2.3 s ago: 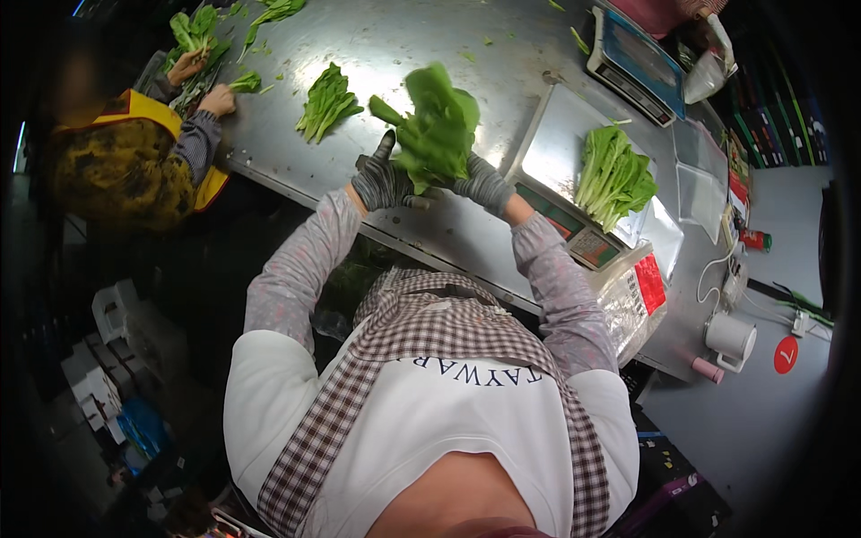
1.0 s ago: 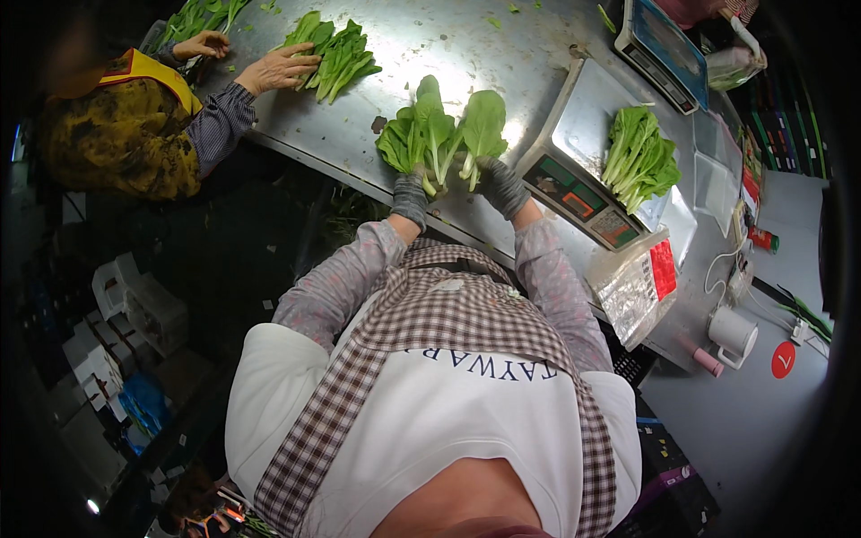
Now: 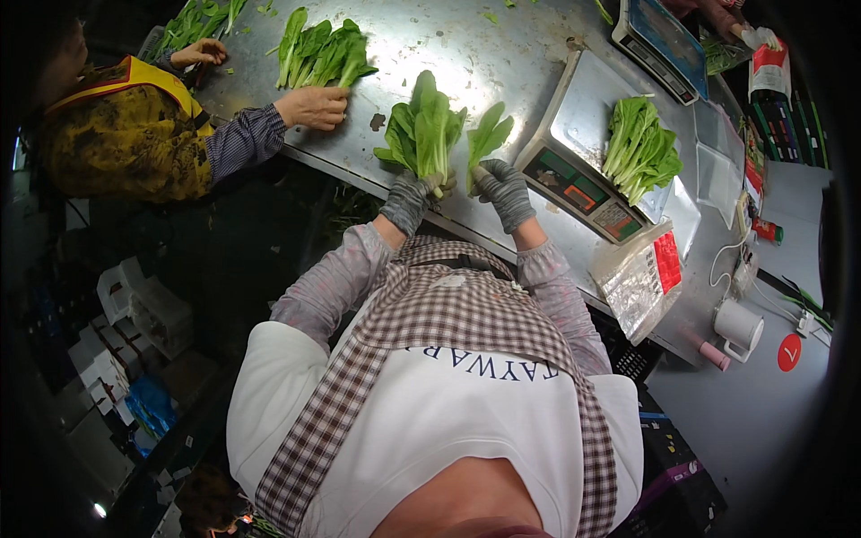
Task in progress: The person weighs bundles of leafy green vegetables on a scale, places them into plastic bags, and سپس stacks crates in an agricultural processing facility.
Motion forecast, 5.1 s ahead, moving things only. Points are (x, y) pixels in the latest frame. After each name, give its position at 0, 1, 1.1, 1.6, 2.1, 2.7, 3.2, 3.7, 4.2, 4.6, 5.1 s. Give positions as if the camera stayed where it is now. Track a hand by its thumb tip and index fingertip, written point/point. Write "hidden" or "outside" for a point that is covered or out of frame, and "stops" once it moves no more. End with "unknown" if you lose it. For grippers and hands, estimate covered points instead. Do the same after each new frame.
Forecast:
bunch of leafy greens: (425, 137) (431, 139) (426, 137) (426, 137) (394, 121) (467, 142) (492, 192) (493, 192) (483, 151) (508, 142) (452, 137)
left hand: (442, 175)/(448, 169) (428, 179)/(432, 169) (426, 178)/(428, 168) (419, 168)/(420, 157) (389, 159)/(395, 148) (471, 175)/(474, 170) (485, 229)/(492, 226) (494, 234)/(492, 237) (494, 220)/(499, 207) (499, 225)/(492, 197) (445, 180)/(423, 145)
right hand: (476, 170)/(474, 173) (444, 180)/(441, 184) (442, 181)/(441, 182) (444, 181)/(441, 180) (430, 164)/(426, 160) (487, 169)/(486, 168) (511, 219)/(512, 207) (510, 218)/(510, 205) (484, 207)/(512, 173) (511, 176)/(507, 169) (445, 174)/(462, 163)

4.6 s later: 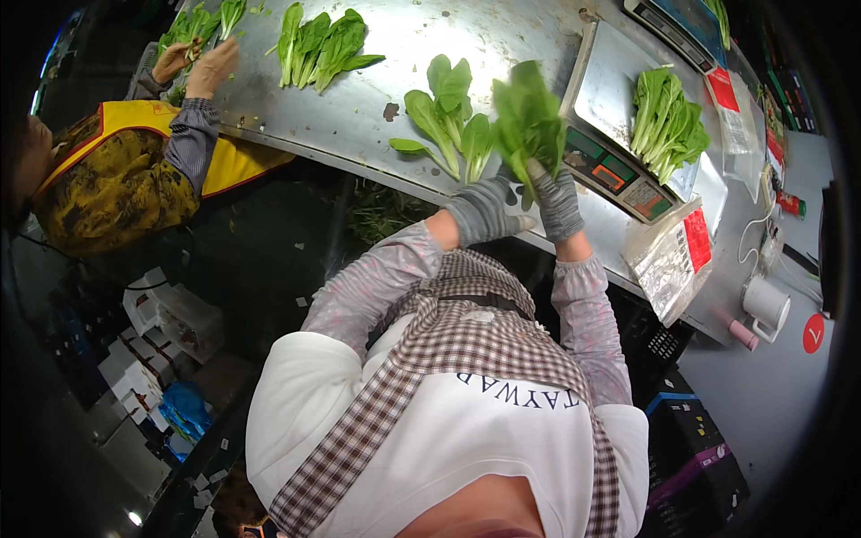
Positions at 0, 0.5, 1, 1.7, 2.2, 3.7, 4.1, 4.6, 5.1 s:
bunch of leafy greens: (527, 124) (465, 120) (547, 131) (652, 102) (651, 103) hidden hidden hidden hidden
large bundle of leafy greens: (666, 124) (666, 124) (666, 124) (666, 124) (661, 112) (651, 127) (651, 127) (651, 127) (633, 92)
small bunch of leafy greens: (323, 48) (323, 48) (323, 48) (323, 48) (323, 48) (392, 28) (424, 24) (558, 15) (624, 71)
sprig of leafy greens: hidden hidden hidden (476, 130) (476, 130) (483, 79) (496, 86) (670, 84) hidden
left hand: (523, 215)/(514, 184) (462, 166)/(435, 131) (472, 191)/(459, 173) (616, 124)/(607, 86) (644, 165)/(663, 138) (379, 32)/(328, 16) (420, 48)/(391, 18) (576, 68)/(565, 44) (651, 130)/(627, 74)
right hand: (533, 162)/(528, 153) (461, 161)/(479, 147) (549, 174)/(553, 147) (664, 133)/(674, 133) (678, 153)/(678, 159) (481, 119)/(477, 123) (490, 129)/(488, 134) (622, 133)/(620, 131) (676, 142)/(677, 149)

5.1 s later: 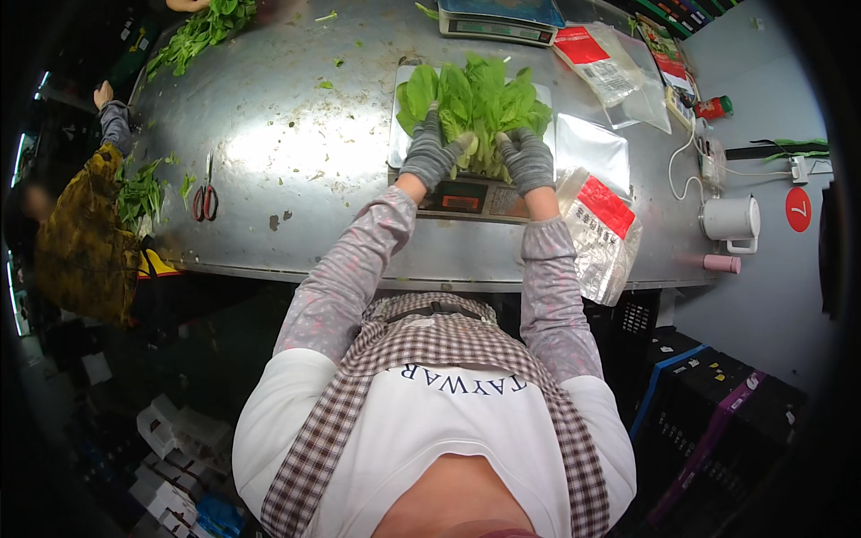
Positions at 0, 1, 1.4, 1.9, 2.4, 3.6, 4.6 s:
left hand: (468, 140)/(431, 106) (452, 158)/(433, 121) (454, 165)/(462, 129) (462, 161)/(468, 135) (447, 214)/(441, 182) (365, 195)/(358, 194) (325, 31)/(325, 26)
right hand: (498, 136)/(510, 140) (476, 157)/(489, 154) (478, 155)/(487, 155) (476, 156)/(482, 154) (463, 231)/(467, 226) (461, 268)/(462, 256) (470, 252)/(472, 242)

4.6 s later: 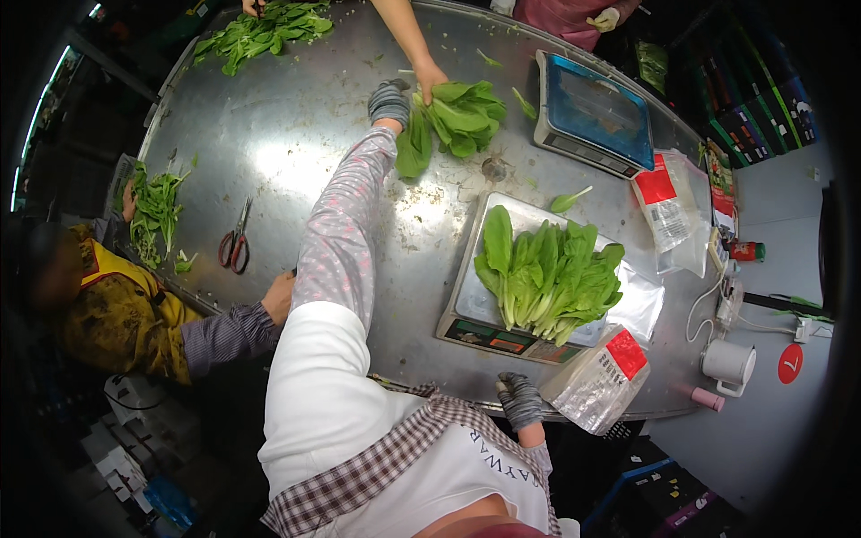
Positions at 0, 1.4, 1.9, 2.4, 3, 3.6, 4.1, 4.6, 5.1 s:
large bundle of leafy greens: (545, 276) (545, 276) (545, 276) (555, 272) (581, 269) (628, 351) (598, 361) (601, 363) (588, 360)
few green leaves: (414, 140) (527, 263) hidden hidden hidden hidden hidden hidden hidden
plastic wrapper with red label: (600, 379) (600, 379) (600, 379) (600, 379) (600, 379) (600, 379) (600, 379) (619, 400) (604, 381)
left hand: (407, 94)/(408, 86) (545, 292)/(558, 289) (505, 287)/(470, 239) (532, 290)/(497, 258) (557, 319)/(583, 269) (609, 388)/(624, 354) (600, 388)/(594, 349) (597, 379)/(592, 349) (578, 354)/(568, 329)
right hand: (500, 386)/(504, 377) (520, 435)/(526, 424) (548, 431)/(554, 420) (594, 330)/(593, 312) (555, 316)/(577, 285) (619, 394)/(630, 373) (607, 381)/(600, 374) (626, 407)/(627, 401) (615, 383)/(609, 377)

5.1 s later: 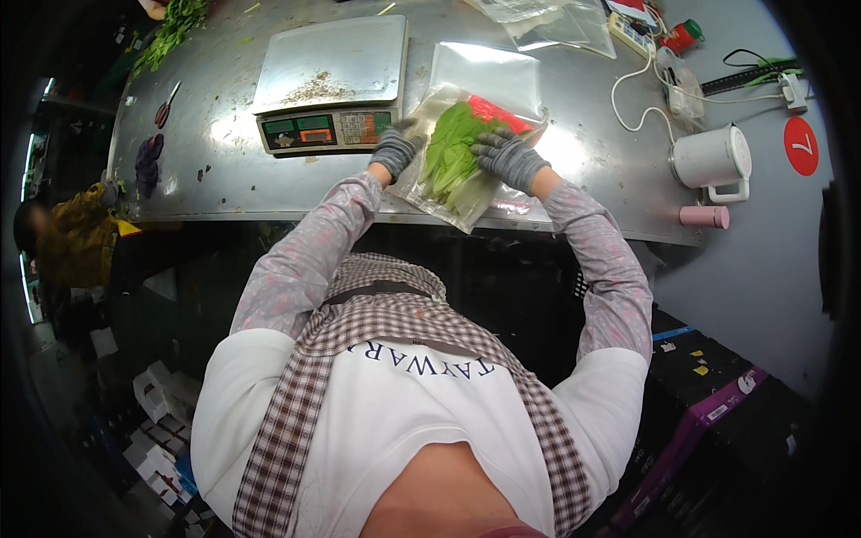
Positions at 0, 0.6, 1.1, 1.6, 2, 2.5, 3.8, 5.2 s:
large bundle of leafy greens: (457, 155) (441, 176) (426, 215) (421, 213) (427, 215) (425, 215) (428, 211) (418, 206)
plastic wrapper with red label: (464, 159) (458, 179) (427, 212) (420, 211) (424, 212) (422, 212) (430, 212) (423, 208)
left hand: (425, 140)/(409, 122) (434, 148)/(434, 140) (403, 221)/(415, 188) (400, 221)/(409, 208) (395, 217)/(399, 210) (390, 219)/(394, 214) (398, 199)/(399, 194) (391, 193)/(388, 186)
right hand: (493, 164)/(483, 160) (455, 187)/(444, 180) (411, 189)/(430, 182) (437, 216)/(431, 170) (426, 219)/(436, 179) (433, 226)/(427, 172) (451, 186)/(448, 176) (434, 214)/(439, 204)

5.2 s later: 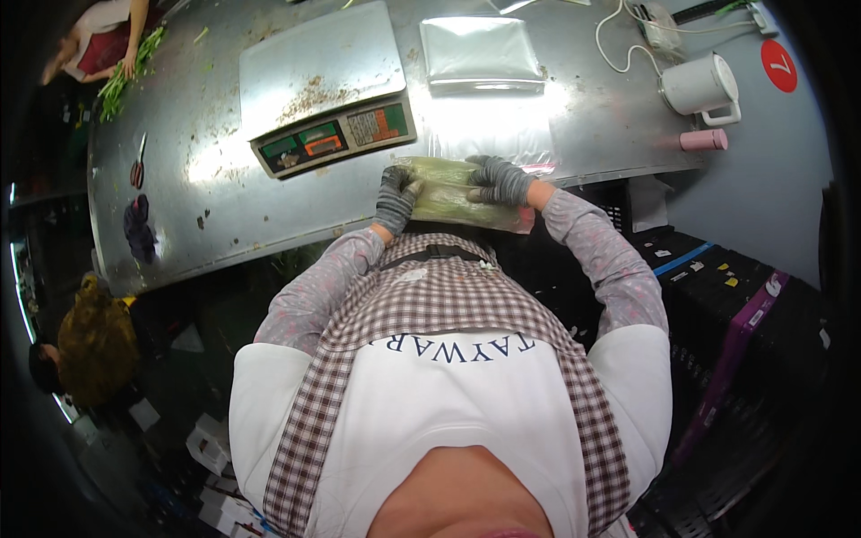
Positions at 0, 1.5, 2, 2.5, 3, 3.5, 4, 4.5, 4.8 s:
large bundle of leafy greens: (455, 192) (520, 210) (521, 178) (508, 166) (499, 151) (528, 183) (441, 211) (294, 208) (266, 198)
plastic wrapper with red label: (461, 194) (518, 219) (515, 191) (505, 181) (494, 174) (525, 197) (445, 219) (298, 217) (269, 204)
clear plastic bag: (491, 130) (503, 158) (535, 143) (514, 161) (496, 163) (525, 227) (451, 266) (274, 255) (241, 241)
left hand: (418, 185)/(412, 178) (498, 136)/(491, 134) (532, 141)/(533, 131) (480, 158)/(478, 166) (514, 202)/(534, 168) (514, 288)/(532, 279) (451, 310)/(478, 293) (251, 183)/(259, 159) (204, 155)/(215, 128)
right hand: (472, 196)/(473, 184) (538, 234)/(546, 226) (525, 191)/(538, 178) (534, 172)/(533, 172) (524, 177)/(530, 164) (559, 183)/(549, 171) (467, 165)/(465, 167) (334, 204)/(300, 204) (292, 178)/(284, 168)

